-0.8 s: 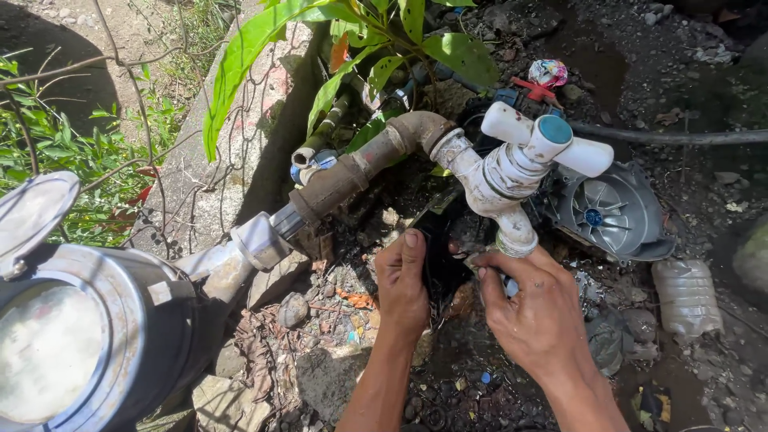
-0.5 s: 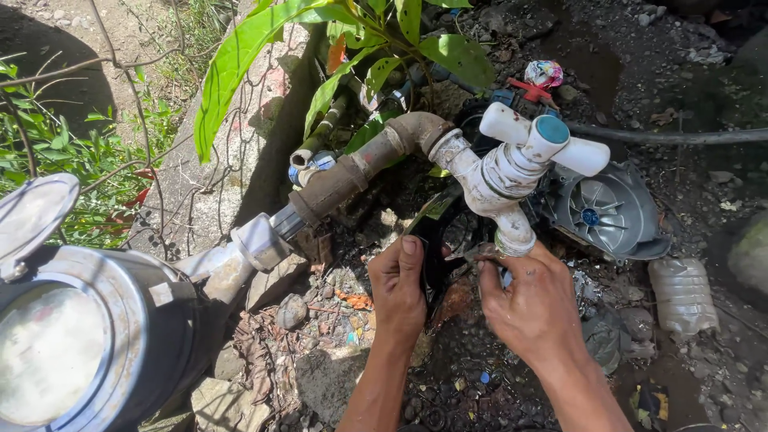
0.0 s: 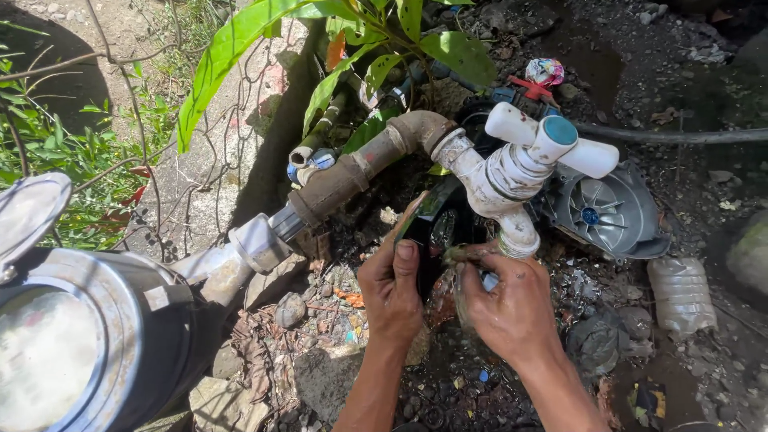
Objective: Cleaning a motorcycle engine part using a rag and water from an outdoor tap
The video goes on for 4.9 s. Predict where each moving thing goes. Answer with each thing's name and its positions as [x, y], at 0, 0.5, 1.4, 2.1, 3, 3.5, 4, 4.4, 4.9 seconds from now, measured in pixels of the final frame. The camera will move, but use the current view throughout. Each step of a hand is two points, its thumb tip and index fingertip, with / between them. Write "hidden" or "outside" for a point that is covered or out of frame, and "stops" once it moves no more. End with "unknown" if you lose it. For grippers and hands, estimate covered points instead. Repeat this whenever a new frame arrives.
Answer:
black engine cover: [437, 238] [445, 252] [450, 258] [446, 252] [442, 241] [440, 246] [450, 262] [446, 267] [467, 308]
gray-green rag: [456, 259] [486, 231] [480, 258] [485, 233] [477, 253] [461, 282] [471, 246] [485, 267] [453, 246]
left hand: [422, 239]/[440, 213] [405, 238]/[448, 253] [421, 241]/[446, 275] [418, 245]/[439, 276] [414, 232]/[432, 265] [398, 231]/[422, 261] [424, 238]/[442, 272] [412, 241]/[431, 237] [441, 253]/[461, 228]
right hand: [462, 270]/[454, 269] [496, 238]/[488, 229] [493, 243]/[482, 237] [496, 243]/[487, 236] [485, 268]/[488, 274] [458, 281]/[450, 274] [483, 259]/[475, 249] [495, 251]/[484, 233] [470, 255]/[464, 246]

